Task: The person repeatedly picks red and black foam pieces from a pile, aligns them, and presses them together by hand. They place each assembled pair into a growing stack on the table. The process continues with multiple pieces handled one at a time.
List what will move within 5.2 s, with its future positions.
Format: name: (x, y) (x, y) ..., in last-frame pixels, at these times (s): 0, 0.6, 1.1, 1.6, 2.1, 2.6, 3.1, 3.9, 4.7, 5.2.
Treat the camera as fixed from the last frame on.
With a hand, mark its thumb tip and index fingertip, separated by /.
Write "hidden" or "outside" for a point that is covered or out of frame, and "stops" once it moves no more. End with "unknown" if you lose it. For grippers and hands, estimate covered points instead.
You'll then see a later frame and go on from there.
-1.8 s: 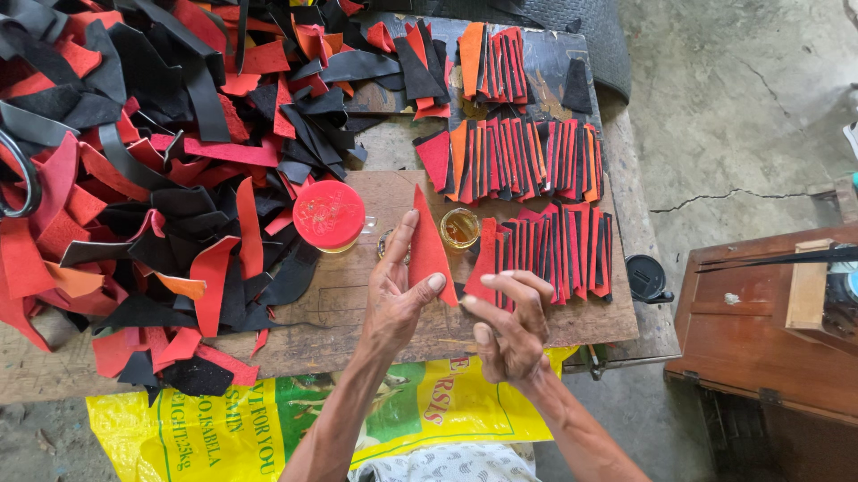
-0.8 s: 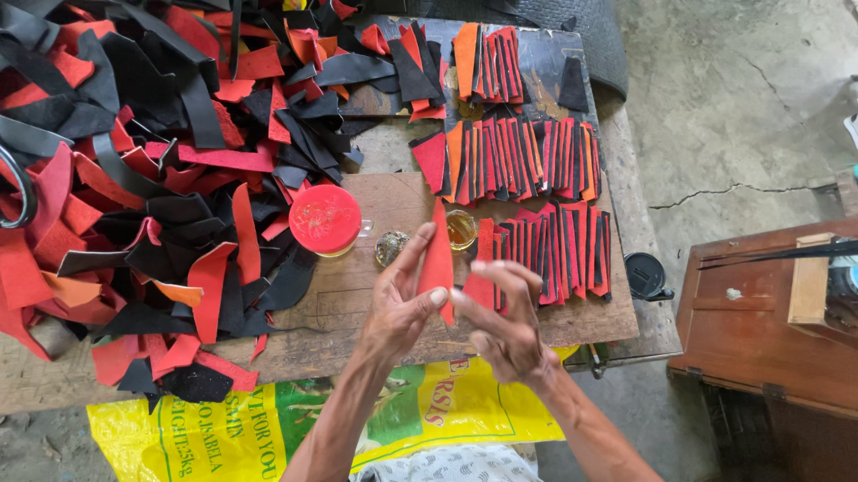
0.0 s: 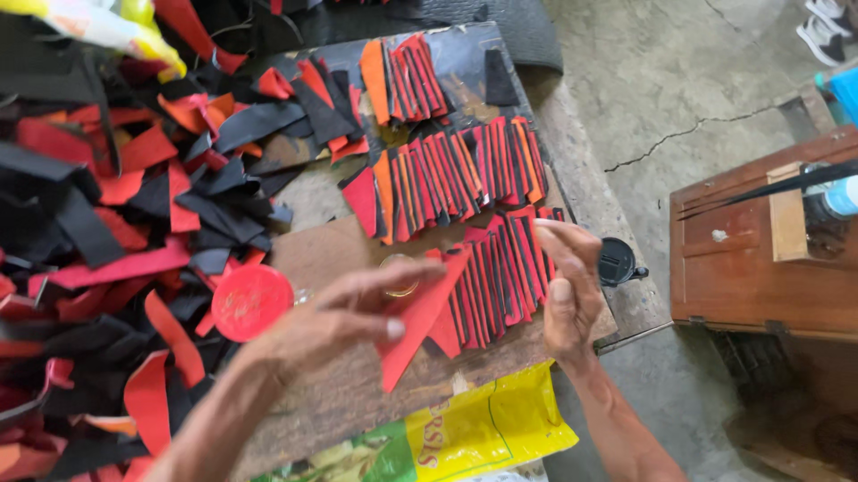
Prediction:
red triangular foam piece: (417, 319) (505, 91) (510, 95) (494, 88) stops
black tapered foam piece: (322, 114) (322, 114) (322, 114) (320, 107) (317, 101) (308, 98) (346, 292) (375, 388) (364, 377) (356, 370)
left hand: (394, 345)/(432, 271) (495, 97)/(494, 70) (495, 111)/(495, 97) (353, 63)/(349, 64) (351, 128)/(324, 122) (324, 128)/(322, 111) (350, 305)/(344, 265) (386, 396)/(380, 311) (375, 380)/(363, 304) (370, 373)/(349, 297)
right hand: (552, 282)/(532, 236) (560, 179)/(601, 135) (544, 201)/(572, 165) (467, 279)/(449, 264) (421, 303)/(405, 290) (422, 295)/(415, 289) (428, 290)/(413, 288) (411, 325)/(401, 292) (406, 368)/(391, 332) (400, 385)/(388, 352)

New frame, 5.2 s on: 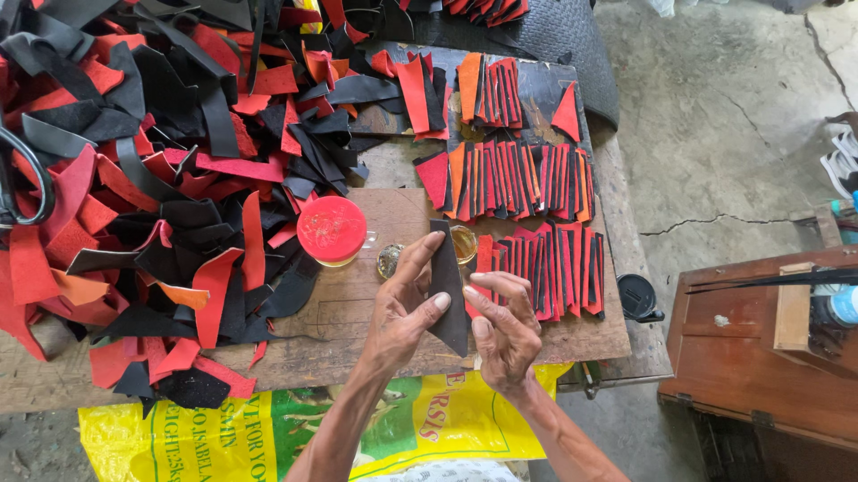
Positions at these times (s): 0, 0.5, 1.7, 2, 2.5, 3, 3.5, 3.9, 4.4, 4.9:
black tapered foam piece: (448, 288) (438, 273) (425, 258) (427, 259) (433, 257) (475, 302) (476, 285) (459, 253) (537, 139) (568, 106)
left hand: (450, 300)/(440, 236) (445, 279)/(440, 241) (454, 290)/(416, 218) (456, 292)/(419, 220) (446, 293)/(429, 231) (467, 330)/(481, 277) (479, 314)/(481, 259) (472, 271)/(454, 220) (523, 175)/(535, 122) (562, 112)/(560, 91)
right hand: (474, 317)/(468, 287) (508, 313)/(489, 297) (476, 324)/(464, 290) (469, 325)/(463, 289) (490, 335)/(472, 303) (518, 276)/(512, 230) (509, 298)/(502, 251) (497, 333)/(489, 288) (577, 263)/(571, 229) (611, 239)/(614, 213)

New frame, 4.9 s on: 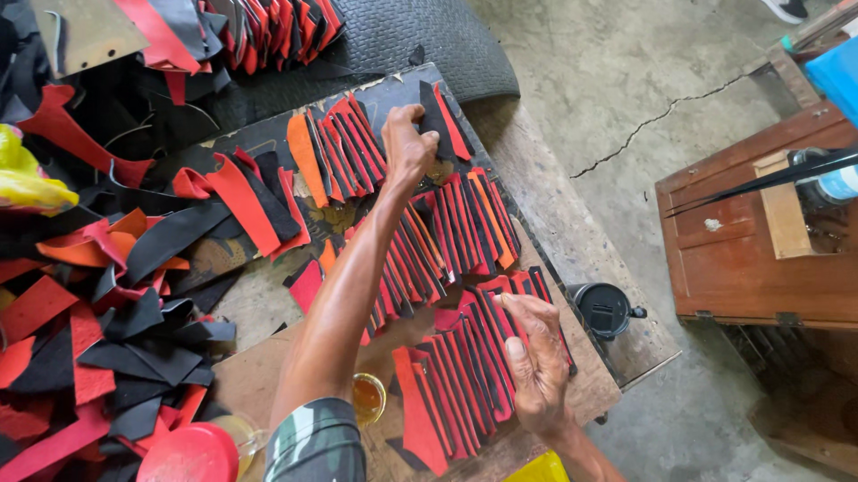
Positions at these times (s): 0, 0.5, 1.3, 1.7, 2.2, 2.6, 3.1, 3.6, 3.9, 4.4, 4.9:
long red foam strip: (244, 206) (244, 206) (229, 186) (220, 193) (184, 361) (238, 470) outside outside outside outside outside
left hand: (431, 132)/(418, 108) (437, 141)/(432, 128) (268, 207)/(236, 203) (227, 205)/(230, 193) (212, 384)/(208, 366) outside outside outside outside/(268, 481) outside outside/(311, 481)
right hand: (514, 342)/(508, 301) (507, 335)/(497, 297) (407, 403)/(369, 394) (384, 397)/(346, 397) (386, 415)/(364, 421) (382, 404)/(361, 408) (385, 405)/(366, 406) (381, 402)/(365, 412) (360, 464)/(336, 440) (372, 465)/(358, 416) outside/(353, 466)

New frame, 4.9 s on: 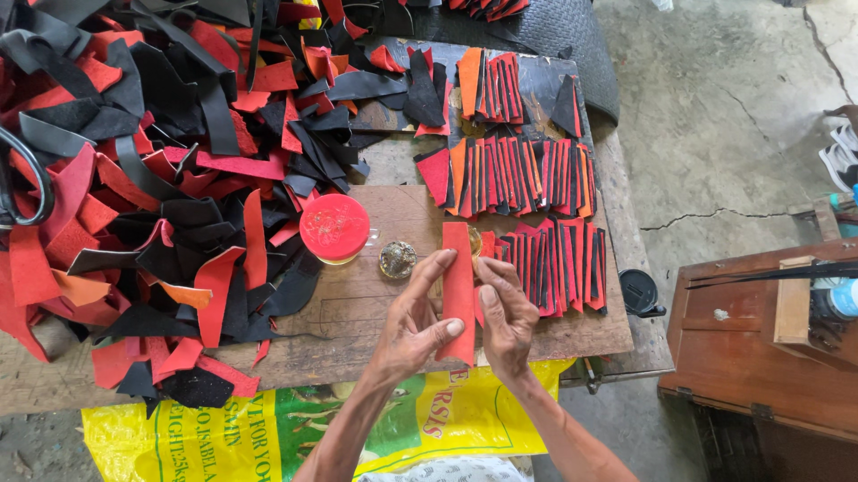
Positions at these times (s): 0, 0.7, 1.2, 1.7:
long red foam strip: (457, 295) (450, 277) (458, 290) (450, 278)
left hand: (466, 327)/(452, 253) (459, 308)/(438, 238) (465, 322)/(450, 249) (456, 309)/(439, 242)
right hand: (486, 288)/(480, 261) (483, 308)/(472, 282) (484, 285)/(478, 252) (488, 301)/(478, 281)

